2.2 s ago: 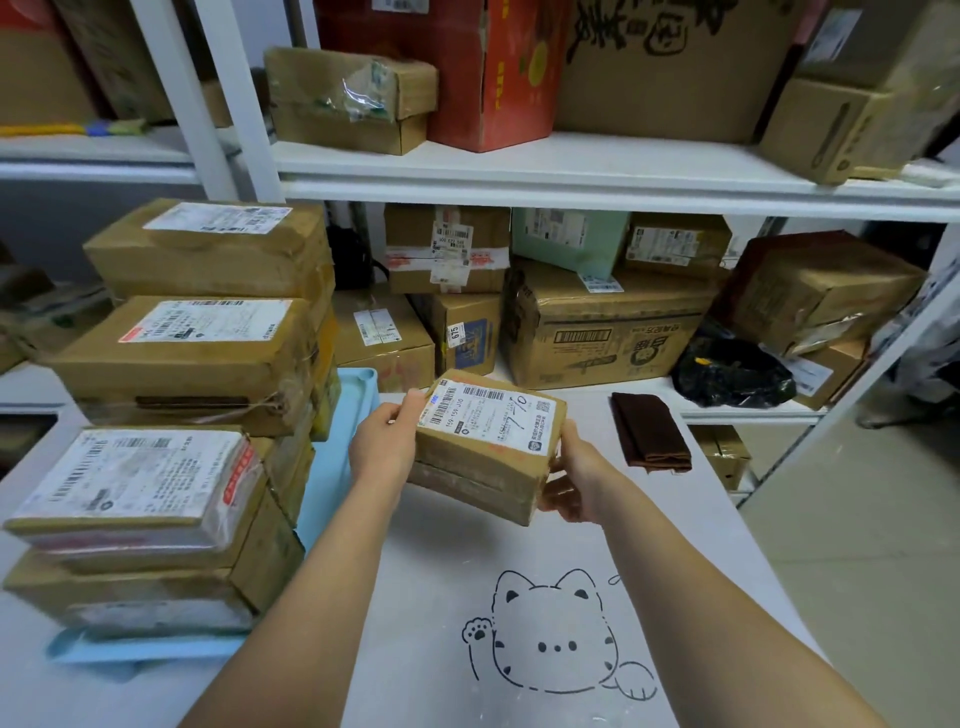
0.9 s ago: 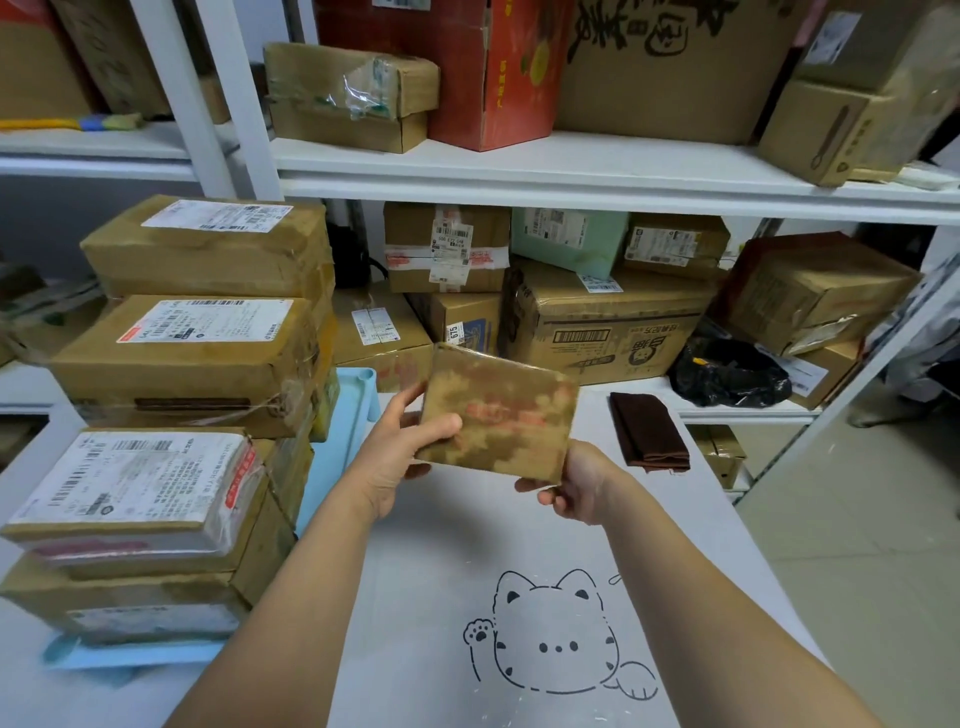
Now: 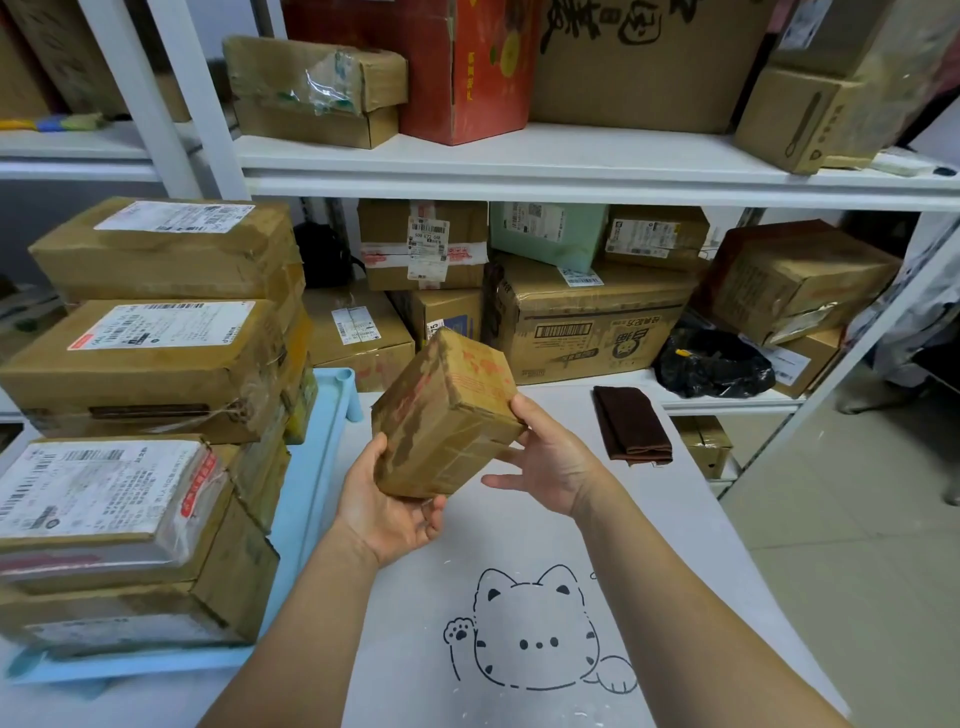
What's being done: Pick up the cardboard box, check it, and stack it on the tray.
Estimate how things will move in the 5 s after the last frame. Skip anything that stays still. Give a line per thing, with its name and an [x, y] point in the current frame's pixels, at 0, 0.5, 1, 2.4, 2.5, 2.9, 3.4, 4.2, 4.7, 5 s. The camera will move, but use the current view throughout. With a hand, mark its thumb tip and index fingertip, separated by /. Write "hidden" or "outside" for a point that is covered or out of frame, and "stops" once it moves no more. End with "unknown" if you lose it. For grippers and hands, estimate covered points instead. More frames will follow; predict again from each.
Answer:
small taped cardboard box with shipping label: [446, 416] [466, 423] [463, 437] [462, 436] [468, 430] [451, 365] [276, 260] [182, 289] [190, 287] [140, 287]
left hand: [390, 435]/[445, 460] [404, 436]/[422, 425] [445, 423]/[438, 418] [443, 487]/[416, 387] [449, 467]/[417, 363] [424, 369]/[360, 340] [135, 254]/[134, 246] outside/[3, 284] [22, 226]/outside [248, 264]/[257, 265]
right hand: [504, 397]/[483, 396] [519, 421]/[501, 411] [513, 440]/[500, 419] [536, 386]/[505, 402] [531, 385]/[504, 398] [538, 346]/[491, 353] [336, 264]/[316, 293] [194, 238]/[233, 298] [242, 249]/[244, 312] [318, 288]/[307, 344]

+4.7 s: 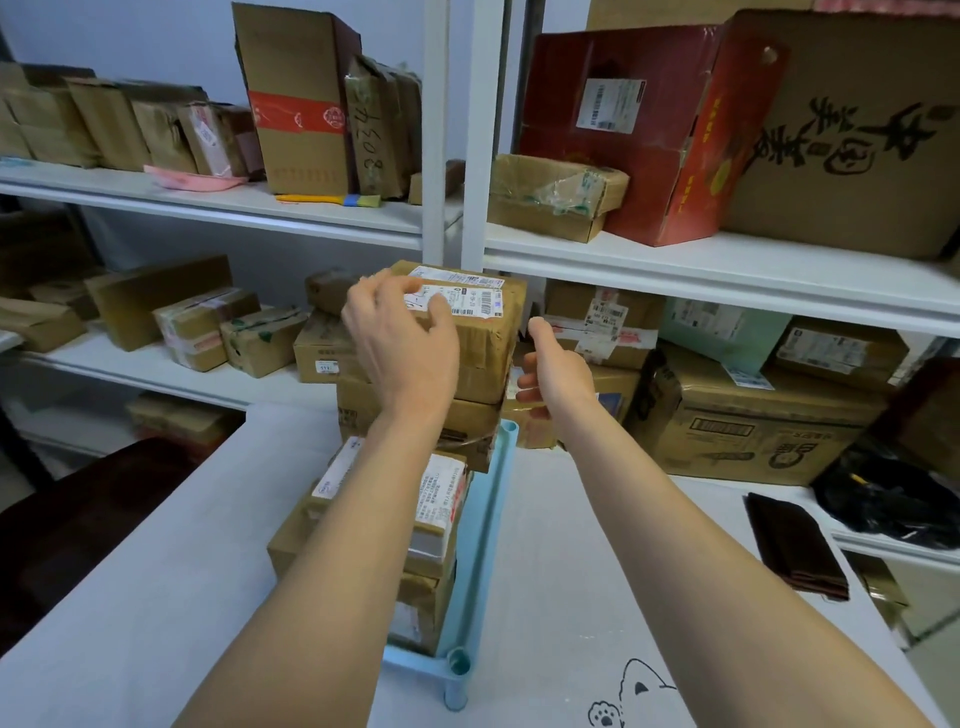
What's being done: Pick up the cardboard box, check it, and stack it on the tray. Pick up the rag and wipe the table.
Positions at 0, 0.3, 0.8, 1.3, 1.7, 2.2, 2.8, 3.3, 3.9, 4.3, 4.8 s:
small taped cardboard box with shipping label: [458, 338] [425, 333] [425, 333] hidden hidden hidden hidden hidden hidden hidden hidden
dark brown rag: [797, 545] [797, 545] [797, 545] [797, 545] [794, 532] [775, 515] [711, 566] [707, 548] [584, 525] [578, 530] [661, 548]
left hand: [432, 290]/[412, 276] [574, 338]/[575, 339] [665, 503]/[660, 493] [706, 574]/[702, 577] [714, 561]/[713, 565] [726, 536]/[733, 548] [675, 557]/[653, 540] [595, 573]/[575, 557] [594, 596]/[574, 575] [588, 581]/[568, 565] [637, 584]/[630, 570]
right hand: [534, 320]/[518, 367] [585, 359]/[564, 402] [717, 502]/[692, 517] [789, 582]/[781, 594] [775, 554]/[794, 548] [792, 519]/[794, 517] [767, 553]/[763, 537] [662, 517]/[698, 506] [582, 528]/[550, 510] [576, 534]/[542, 515] [668, 554]/[635, 527]

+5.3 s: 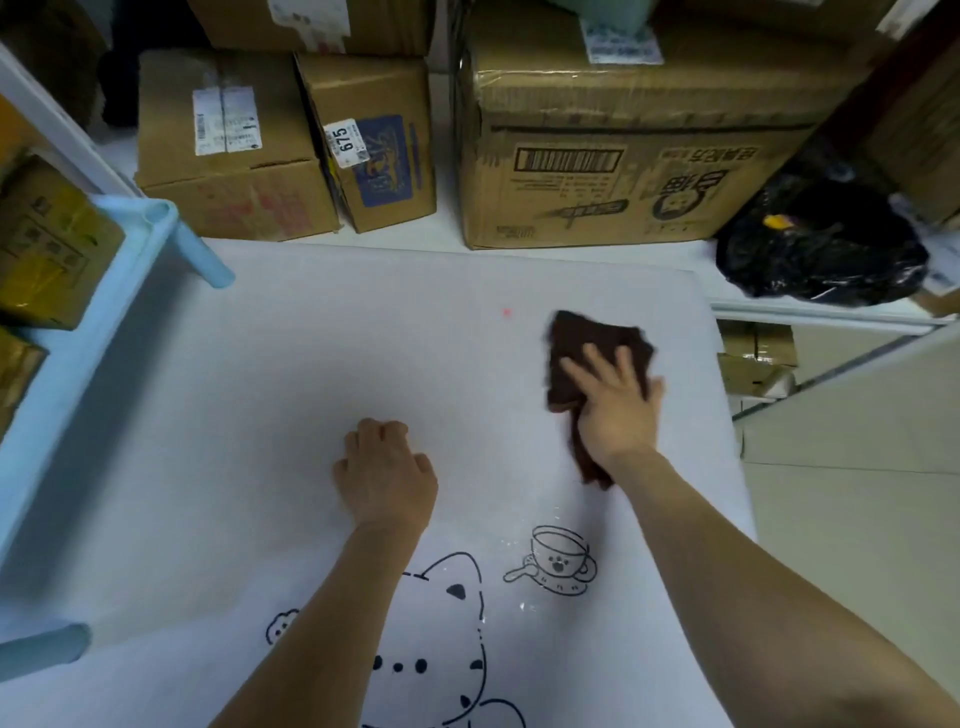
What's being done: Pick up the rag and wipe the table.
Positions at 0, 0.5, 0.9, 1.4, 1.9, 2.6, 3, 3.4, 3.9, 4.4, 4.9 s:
dark brown rag: [600, 383] [686, 485] [516, 487] [385, 444] [246, 491] [427, 527] [481, 582] [533, 677] [289, 726] outside outside
left hand: [411, 450]/[399, 425] [407, 471]/[416, 452] [272, 534]/[285, 517] [211, 571]/[227, 553] [98, 570]/[128, 531] [251, 582]/[288, 547] [338, 592]/[375, 563] [318, 624]/[348, 596] [271, 626]/[215, 571] [275, 684]/[231, 620] outside/[417, 652]
right hand: [598, 404]/[569, 352] [654, 502]/[668, 442] [511, 499]/[500, 440] [376, 456]/[367, 395] [258, 510]/[210, 466] [451, 553]/[415, 499] [501, 606]/[463, 544] [499, 690]/[491, 608] [431, 637]/[422, 639] [514, 576]/[501, 547] [510, 570]/[507, 527]

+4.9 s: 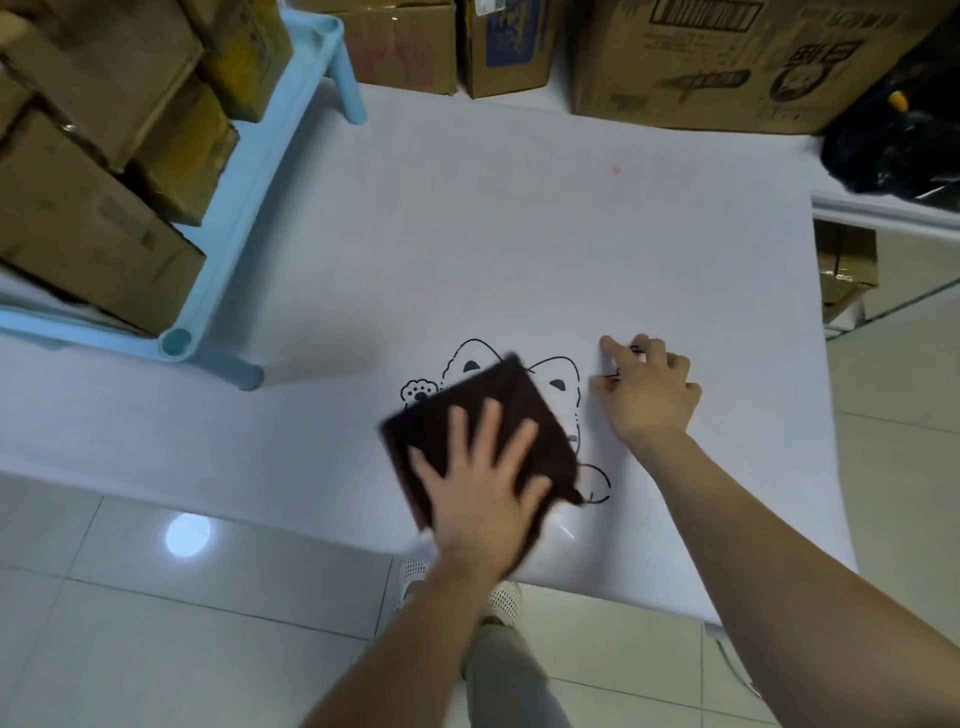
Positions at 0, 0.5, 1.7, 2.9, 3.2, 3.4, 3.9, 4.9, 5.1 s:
dark brown rag: [480, 455] [550, 462] [658, 380] [593, 178] [607, 231] [437, 191] [391, 300] [571, 379] [586, 404]
left hand: [537, 477]/[520, 432] [598, 482]/[604, 443] [713, 423]/[720, 388] [631, 171]/[620, 138] [641, 239]/[653, 206] [478, 178]/[451, 148] [438, 296]/[418, 268] [507, 355]/[481, 352] [572, 399]/[530, 397]
right hand: [607, 374]/[605, 346] [696, 377]/[673, 344] [797, 389]/[794, 358] [743, 296]/[740, 280] [668, 276]/[669, 258] [661, 288]/[663, 268] [567, 292]/[563, 278] [613, 359]/[631, 353] [632, 411]/[625, 400]

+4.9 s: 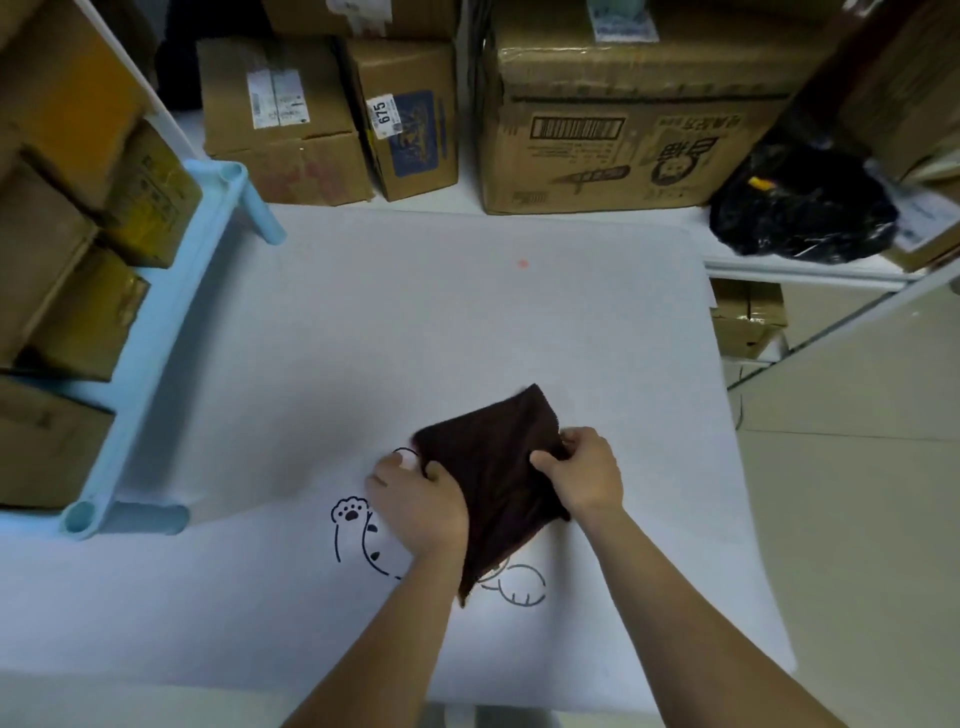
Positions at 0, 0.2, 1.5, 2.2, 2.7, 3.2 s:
dark brown rag: [495, 477] [513, 500] [462, 478] [216, 339] [151, 274] [138, 293]
left hand: [430, 464]/[406, 460] [499, 498]/[461, 496] [413, 491]/[372, 476] [154, 379]/[149, 351] [147, 374]/[127, 307] [171, 378]/[151, 343]
right hand: [532, 453]/[552, 441] [556, 505]/[549, 492] [509, 454]/[505, 437] [264, 261]/[264, 280] [179, 256]/[179, 221] [146, 246]/[156, 233]

